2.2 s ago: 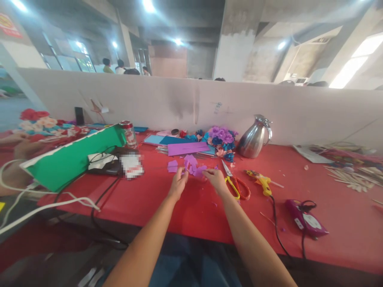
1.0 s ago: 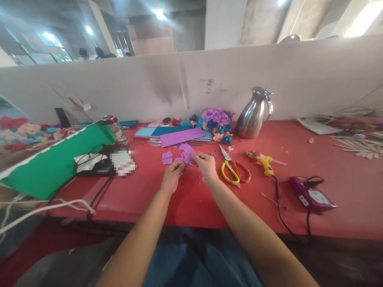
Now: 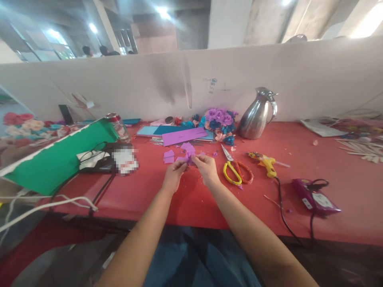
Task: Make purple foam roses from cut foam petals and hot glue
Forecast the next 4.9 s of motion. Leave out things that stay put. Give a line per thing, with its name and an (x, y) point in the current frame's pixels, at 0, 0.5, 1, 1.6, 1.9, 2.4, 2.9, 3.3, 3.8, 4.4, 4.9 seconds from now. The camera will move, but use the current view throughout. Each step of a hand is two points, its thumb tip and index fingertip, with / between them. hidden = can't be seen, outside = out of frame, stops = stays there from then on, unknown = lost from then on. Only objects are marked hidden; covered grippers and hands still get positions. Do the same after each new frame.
right hand: (192, 156)/(190, 160) (194, 156)/(191, 160) (190, 165)/(188, 164) (188, 166)/(187, 164) (188, 165)/(188, 165) (190, 164)/(189, 163) (198, 157)/(196, 158) (189, 165)/(190, 165) (188, 164)/(192, 164) (194, 162)/(196, 160) (197, 160)/(197, 162)

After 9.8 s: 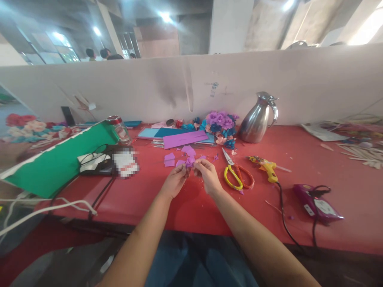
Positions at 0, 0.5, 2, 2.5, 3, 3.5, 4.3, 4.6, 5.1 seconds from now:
right hand: (196, 164)/(196, 168) (196, 165)/(196, 168) (190, 169)/(192, 165) (189, 171)/(185, 169) (195, 163)/(194, 166) (195, 163)/(196, 166) (189, 171)/(188, 168) (187, 170)/(187, 171) (191, 168)/(189, 168)

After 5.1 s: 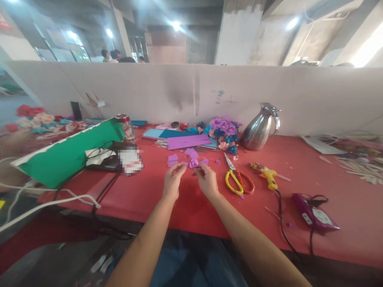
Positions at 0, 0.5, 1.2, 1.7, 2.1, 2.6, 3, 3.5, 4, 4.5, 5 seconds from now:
left hand: (188, 166)/(187, 166) (187, 168)/(188, 169) (188, 171)/(187, 176) unknown

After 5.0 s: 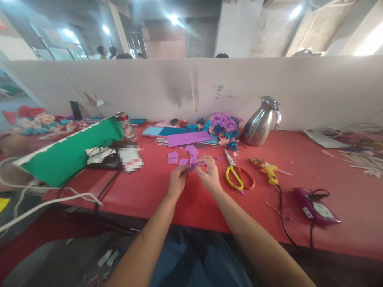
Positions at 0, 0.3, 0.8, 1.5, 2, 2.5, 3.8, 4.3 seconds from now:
left hand: (189, 170)/(191, 170) (190, 170)/(192, 172) (192, 172)/(193, 175) (197, 175)/(196, 178) (190, 171)/(191, 172) (186, 166)/(186, 168) stops
right hand: (197, 166)/(195, 166) (197, 165)/(195, 165) (198, 165)/(197, 165) (200, 165)/(200, 168) (191, 171)/(190, 169) (193, 171)/(191, 171) (193, 172)/(190, 172) (192, 172)/(192, 175)

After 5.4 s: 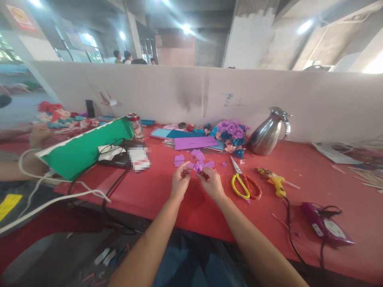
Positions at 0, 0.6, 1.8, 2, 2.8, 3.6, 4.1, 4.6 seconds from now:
left hand: (191, 173)/(190, 164) (151, 179)/(149, 172) (152, 164)/(151, 157) (130, 156)/(127, 150) (154, 151)/(155, 147) (191, 171)/(201, 164) (183, 186)/(191, 175) (185, 185)/(189, 175)
right hand: (199, 174)/(198, 177) (195, 178)/(194, 181) (193, 178)/(193, 182) (193, 178)/(193, 181) (193, 175)/(193, 180) (199, 174)/(198, 173) stops

